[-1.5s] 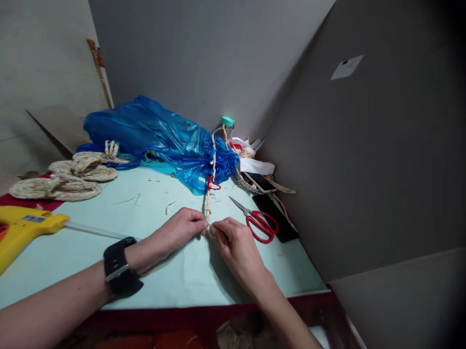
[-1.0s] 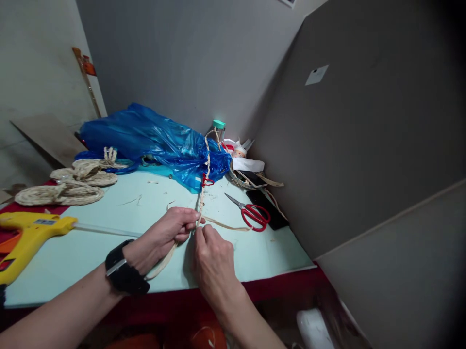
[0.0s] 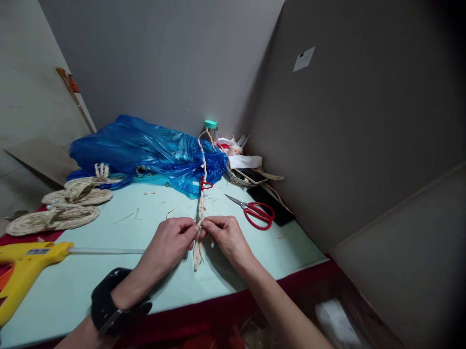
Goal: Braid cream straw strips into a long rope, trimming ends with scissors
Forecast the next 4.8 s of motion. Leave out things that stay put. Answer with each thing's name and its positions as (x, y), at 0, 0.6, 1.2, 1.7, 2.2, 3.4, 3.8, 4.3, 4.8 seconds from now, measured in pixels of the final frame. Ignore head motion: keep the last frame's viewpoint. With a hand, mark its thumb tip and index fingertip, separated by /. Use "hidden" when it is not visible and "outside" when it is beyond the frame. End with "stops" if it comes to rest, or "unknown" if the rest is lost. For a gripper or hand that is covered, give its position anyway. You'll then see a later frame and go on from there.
left hand: (200, 226)/(194, 244) (199, 227)/(196, 237) (208, 225)/(205, 230) (205, 227)/(201, 240) (205, 227)/(205, 231) (202, 225)/(201, 227) (203, 225)/(200, 229) stops
right hand: (204, 222)/(201, 238) (202, 221)/(201, 232) (203, 227)/(202, 242) (210, 233)/(210, 239) (196, 252)/(193, 258) (201, 227)/(203, 233) (206, 230)/(207, 237) (203, 232)/(208, 240) (203, 230)/(203, 239)

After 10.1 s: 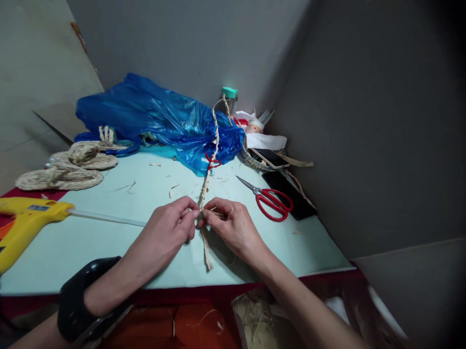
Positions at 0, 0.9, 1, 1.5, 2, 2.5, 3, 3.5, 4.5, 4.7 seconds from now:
braided cream straw rope: (208, 176) (209, 174) (210, 174) (213, 175) (214, 175) (216, 173) (216, 176) (216, 174) (206, 175) (206, 172)
left hand: (200, 210)/(200, 221) (211, 210)/(210, 207) (212, 209)/(211, 213) (207, 209)/(203, 216) (209, 206)/(208, 211) (215, 211)/(215, 199) (211, 210)/(211, 214) (212, 204)/(211, 217) (208, 211)/(206, 211) (206, 210)/(207, 209)
right hand: (204, 213)/(201, 220) (207, 206)/(208, 214) (209, 206)/(211, 214) (212, 210)/(215, 223) (213, 207)/(214, 215) (219, 207)/(217, 220) (215, 210)/(215, 219) (214, 210)/(216, 216) (202, 230)/(196, 234) (207, 208)/(203, 203)

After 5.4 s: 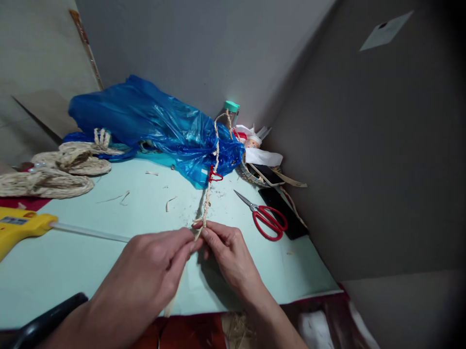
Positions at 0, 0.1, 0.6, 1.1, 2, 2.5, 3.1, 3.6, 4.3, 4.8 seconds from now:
red-handled scissors: (263, 216) (263, 216) (263, 216) (263, 216) (263, 216) (263, 216) (254, 210) (257, 228) (240, 247) (238, 248)
left hand: (195, 243)/(195, 258) (194, 259)/(201, 270) (205, 224)/(198, 223) (215, 232)/(210, 212) (217, 235)/(203, 239) (209, 235)/(209, 242) (201, 225)/(197, 218) (206, 225)/(197, 217) (203, 226)/(193, 223) (202, 228)/(195, 216)
right hand: (201, 226)/(186, 232) (202, 227)/(187, 230) (208, 229)/(210, 249) (212, 232)/(213, 249) (213, 244)/(211, 252) (206, 268)/(195, 268) (260, 217)/(257, 211) (258, 233)/(258, 209) (245, 260)/(241, 226) (243, 265)/(238, 224)

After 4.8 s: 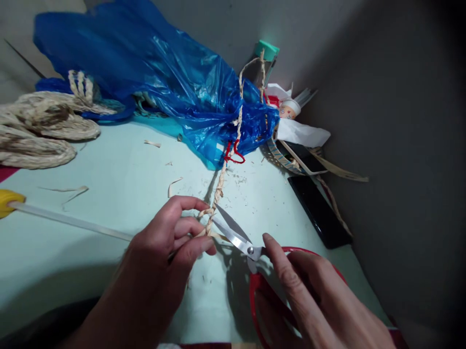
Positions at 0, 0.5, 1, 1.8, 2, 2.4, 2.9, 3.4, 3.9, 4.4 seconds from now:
red-handled scissors: (265, 267) (267, 271) (268, 275) (299, 286) (291, 286) (266, 271) (255, 261) (258, 261) (273, 261) (243, 258)
left hand: (214, 231)/(205, 212) (213, 236)/(217, 235) (212, 240)/(217, 228) (218, 231)/(220, 225) (215, 233)/(219, 226) (210, 231)/(214, 243) (209, 231)/(207, 252) (208, 228)/(208, 247) (218, 226)/(214, 245) (222, 227)/(220, 246)

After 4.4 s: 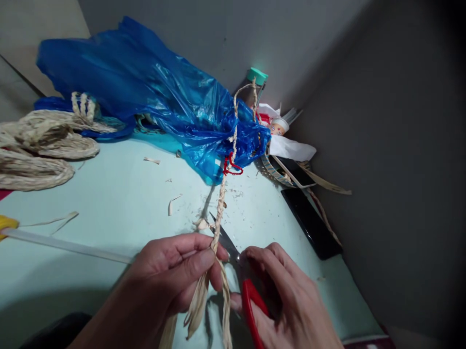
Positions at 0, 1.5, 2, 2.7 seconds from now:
red-handled scissors: (245, 276) (238, 276) (236, 281) (237, 275)
left hand: (225, 247)/(224, 266) (218, 241)/(220, 260) (219, 246)/(220, 262) (215, 251)/(220, 259)
right hand: (235, 290)/(241, 265) (234, 283)/(229, 263) (228, 289)/(229, 262) (226, 285)/(230, 251)

